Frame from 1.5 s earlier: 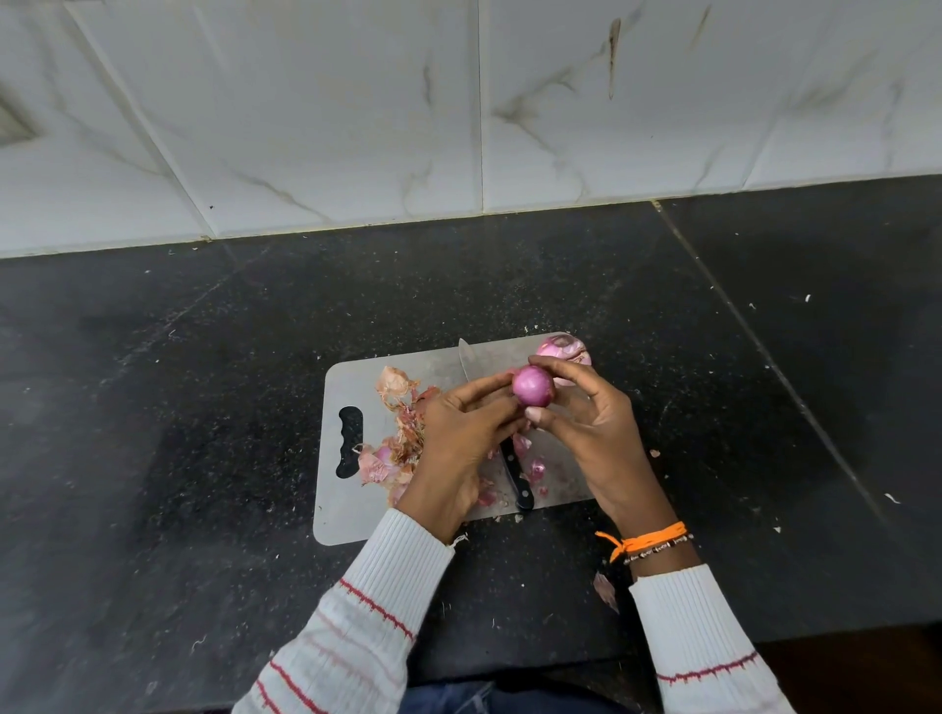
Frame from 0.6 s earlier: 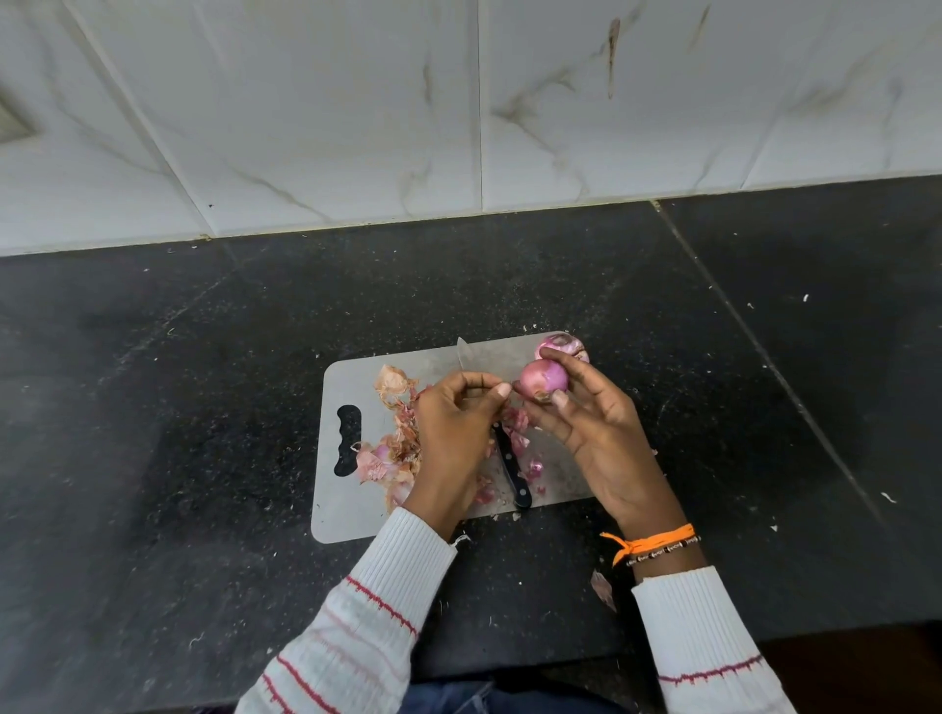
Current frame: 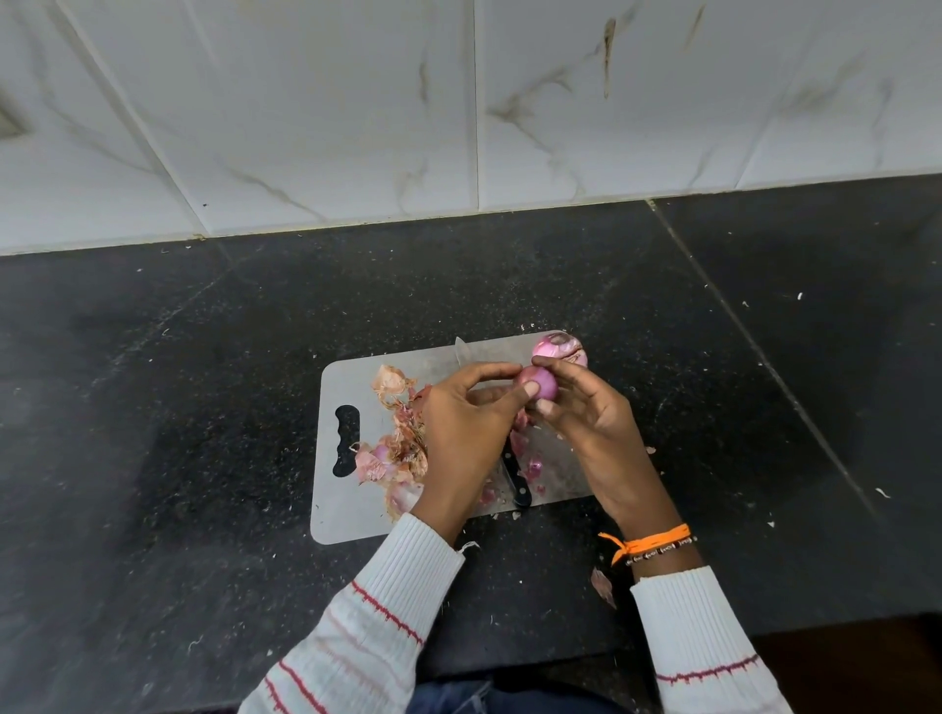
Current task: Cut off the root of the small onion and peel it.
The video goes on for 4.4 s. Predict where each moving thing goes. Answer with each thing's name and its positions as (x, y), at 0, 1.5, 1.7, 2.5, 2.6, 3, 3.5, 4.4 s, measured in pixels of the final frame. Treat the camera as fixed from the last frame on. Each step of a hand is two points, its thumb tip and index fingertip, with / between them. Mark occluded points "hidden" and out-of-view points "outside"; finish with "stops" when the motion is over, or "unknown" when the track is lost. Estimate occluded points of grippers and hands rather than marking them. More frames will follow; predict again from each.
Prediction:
left hand: (537, 386)/(523, 367) (510, 387)/(520, 366) (501, 380)/(511, 367) (513, 384)/(525, 358) (526, 380)/(531, 362) (534, 383)/(530, 368) (504, 393)/(513, 365) (516, 392)/(515, 386)
right hand: (532, 403)/(537, 359) (528, 404)/(528, 366) (534, 400)/(532, 361) (559, 394)/(546, 363) (554, 397)/(546, 362) (544, 400)/(539, 362) (529, 399)/(535, 361) (522, 404)/(537, 362)

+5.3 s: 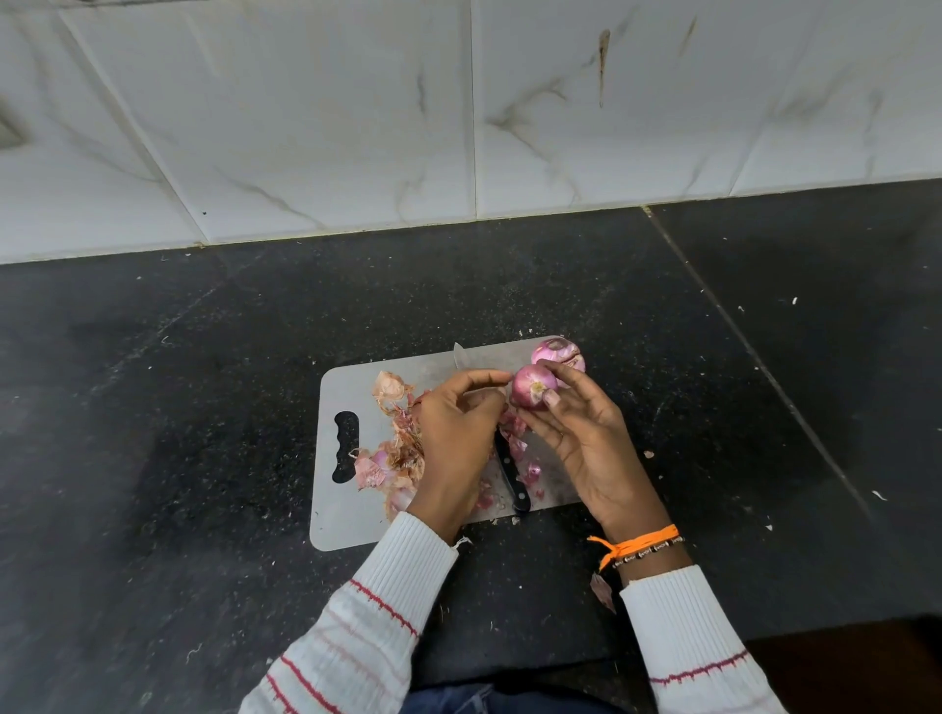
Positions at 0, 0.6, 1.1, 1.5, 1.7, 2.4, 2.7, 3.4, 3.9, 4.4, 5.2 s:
left hand: (499, 394)/(511, 375) (517, 391)/(512, 383) (510, 398)/(513, 378) (529, 391)/(538, 367) (524, 398)/(537, 379) (524, 396)/(533, 372) (521, 398)/(528, 387) (514, 384)/(522, 389) (496, 398)/(513, 386) (526, 397)/(527, 379) (512, 399)/(517, 381)
right hand: (541, 394)/(541, 361) (522, 405)/(533, 365) (538, 396)/(540, 363) (551, 386)/(539, 367) (550, 390)/(539, 367) (549, 391)/(534, 372) (546, 397)/(535, 373) (540, 401)/(528, 384) (548, 406)/(538, 370) (534, 422)/(539, 372) (528, 415)/(539, 374)

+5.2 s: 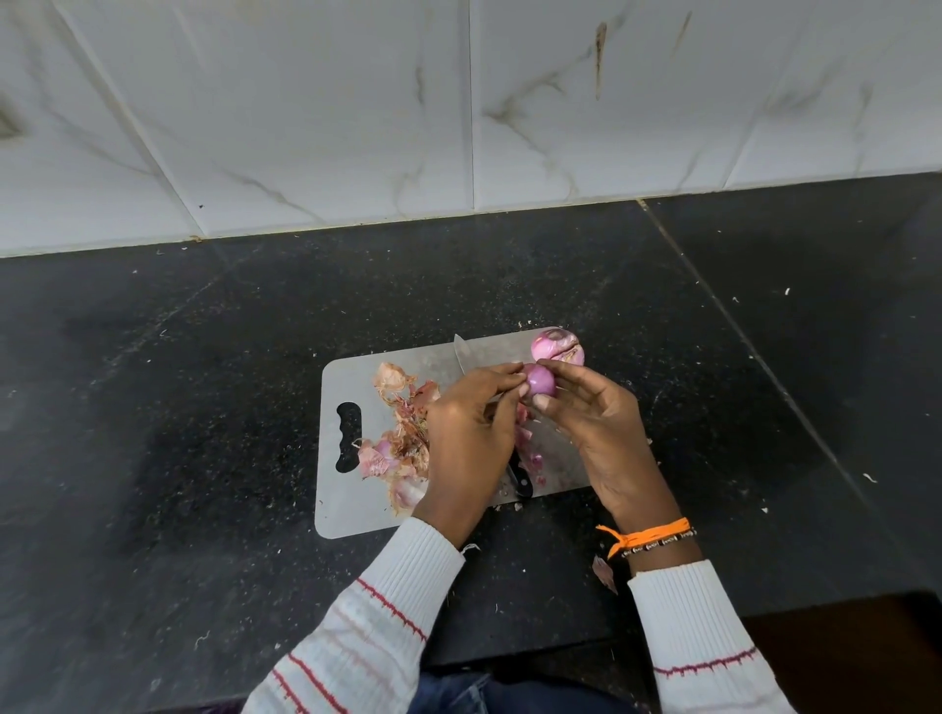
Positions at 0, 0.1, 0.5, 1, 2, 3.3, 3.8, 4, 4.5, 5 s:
small purple onion: (537, 383) (536, 384) (525, 385) (536, 391) (531, 392) (524, 382) (511, 389) (526, 380) stops
left hand: (515, 387)/(520, 368) (513, 384)/(518, 369) (484, 372)/(498, 371) (535, 386)/(526, 372) (520, 386)/(519, 375) (514, 371)/(507, 354) (486, 371)/(498, 365) (504, 376)/(518, 355) (530, 393)/(525, 356) (538, 398)/(517, 355)
right hand: (530, 402)/(541, 362) (530, 400)/(538, 362) (527, 405)/(531, 364) (528, 416)/(536, 366) (522, 416)/(533, 367) (540, 381)/(523, 356) (528, 384)/(508, 362) (544, 372)/(523, 356) (543, 375)/(538, 359) (536, 383)/(538, 378)

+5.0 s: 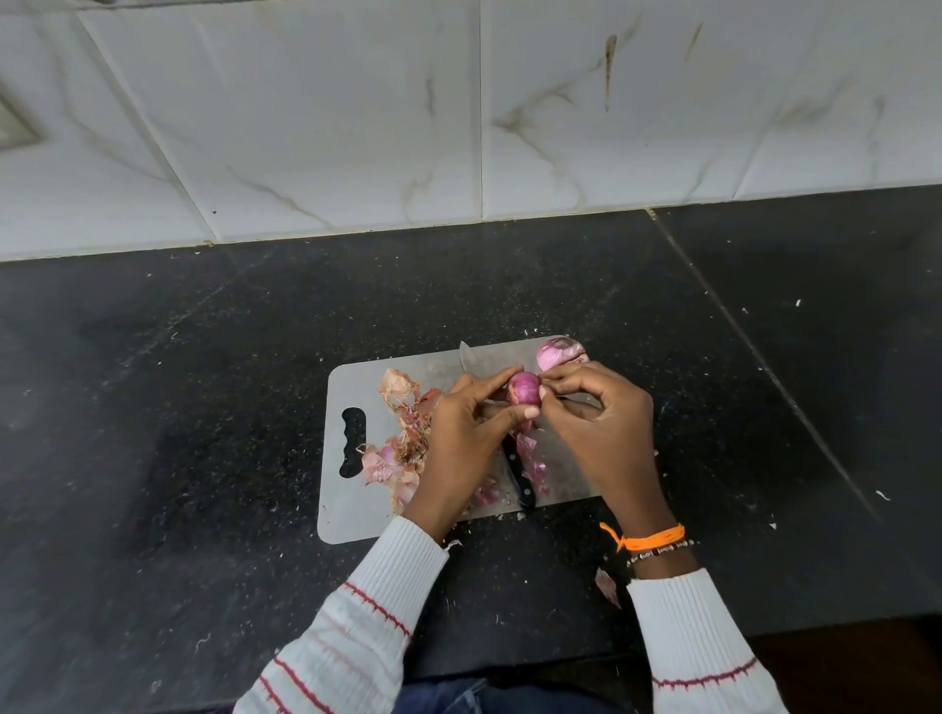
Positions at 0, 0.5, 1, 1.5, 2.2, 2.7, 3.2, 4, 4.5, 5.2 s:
left hand: (541, 407)/(522, 363) (536, 411)/(527, 366) (523, 416)/(526, 362) (535, 415)/(531, 356) (528, 410)/(532, 360) (535, 415)/(526, 371) (530, 409)/(527, 368) (522, 402)/(533, 362) (520, 401)/(531, 360) (505, 393)/(515, 362)
right hand: (540, 392)/(542, 387) (562, 378)/(556, 376) (576, 395)/(559, 404) (535, 388)/(543, 379) (572, 391)/(562, 377) (540, 382)/(543, 377) (560, 382)/(562, 382) (524, 392)/(534, 381) (526, 396)/(542, 384) (550, 394)/(549, 384)

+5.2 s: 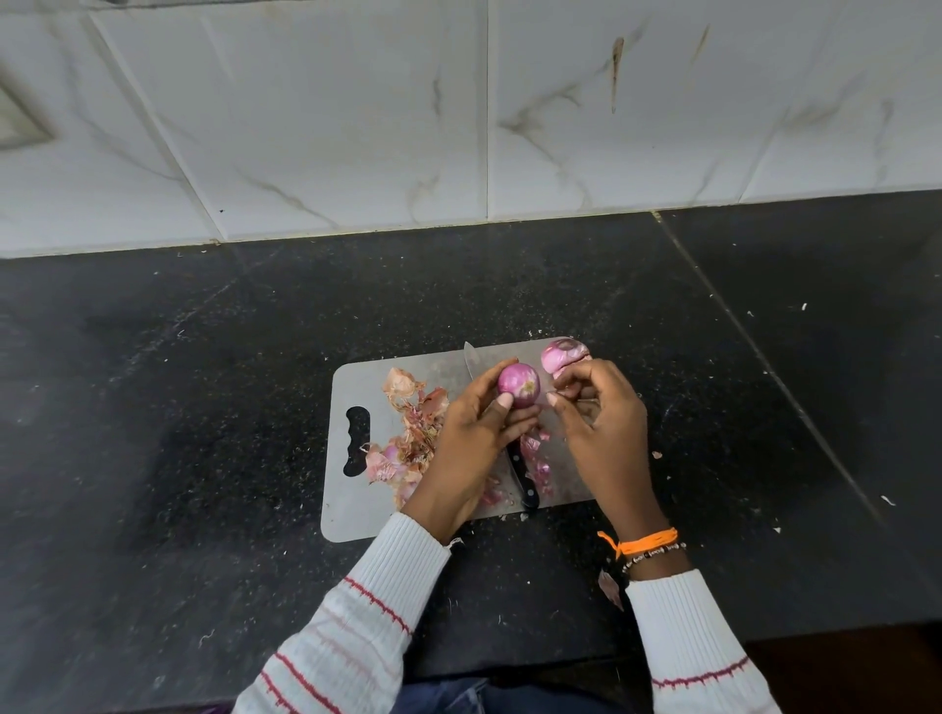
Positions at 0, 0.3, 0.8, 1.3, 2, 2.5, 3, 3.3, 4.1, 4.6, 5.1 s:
small purple onion: (518, 384) (530, 391) (529, 390) (537, 376) (540, 395) (530, 391) (538, 397) (535, 392) (534, 397) (526, 398) (529, 402)
left hand: (509, 394)/(520, 363) (515, 379)/(540, 387) (515, 379)/(534, 388) (532, 393)/(539, 357) (538, 405)/(541, 369) (531, 396)/(535, 370) (536, 403)/(544, 375) (531, 402)/(541, 369) (530, 411)/(540, 370) (528, 392)/(532, 367) (511, 384)/(537, 399)
right hand: (554, 395)/(554, 385) (544, 405)/(531, 358) (525, 406)/(536, 370) (538, 391)/(552, 360) (563, 384)/(558, 375) (551, 389)/(551, 379) (562, 390)/(564, 383) (592, 380)/(577, 406) (531, 420)/(546, 399) (522, 423)/(534, 374) (531, 404)/(544, 391)

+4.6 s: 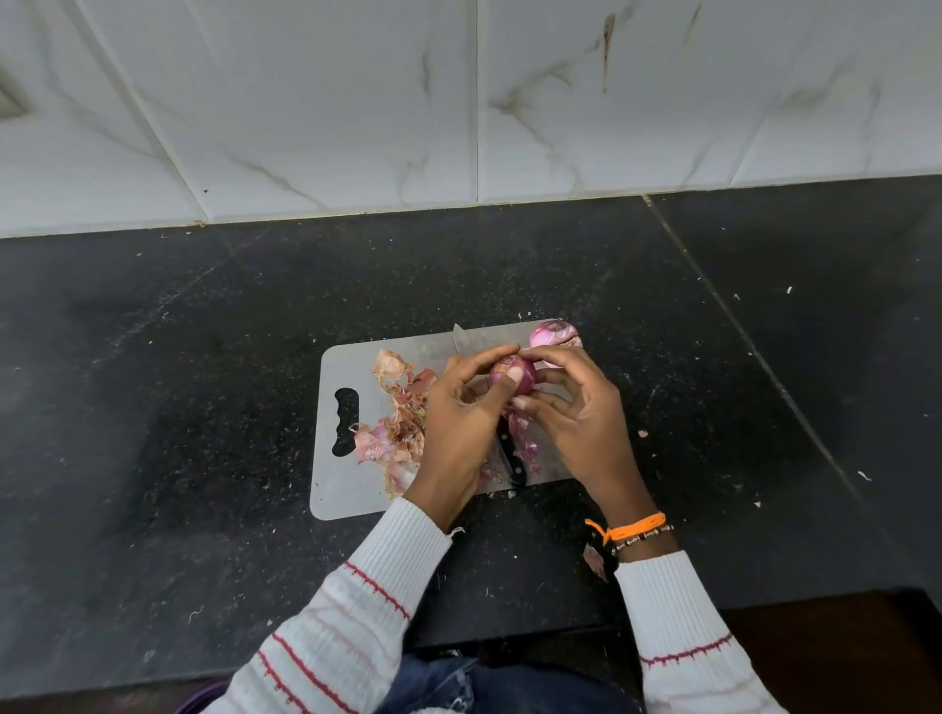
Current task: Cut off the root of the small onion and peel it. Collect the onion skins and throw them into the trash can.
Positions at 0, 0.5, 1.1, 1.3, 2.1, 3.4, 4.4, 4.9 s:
small purple onion: (514, 375) (516, 380) (513, 380) (517, 386) (495, 365) (604, 378) (583, 377) (583, 377)
black-handled knife: (502, 427) (502, 427) (502, 427) (502, 427) (502, 427) (502, 427) (502, 427) (496, 386)
left hand: (516, 369)/(519, 345) (499, 363)/(524, 377) (501, 366)/(523, 382) (505, 370)/(530, 386) (480, 368)/(500, 362) (496, 381)/(523, 386) (471, 401)/(505, 391) (453, 411)/(487, 403)
right hand: (510, 400)/(521, 351) (519, 382)/(531, 369) (527, 368)/(531, 348) (532, 371)/(533, 369) (539, 393)/(537, 389) (599, 385)/(612, 355) (531, 401)/(531, 389) (497, 409)/(517, 377)

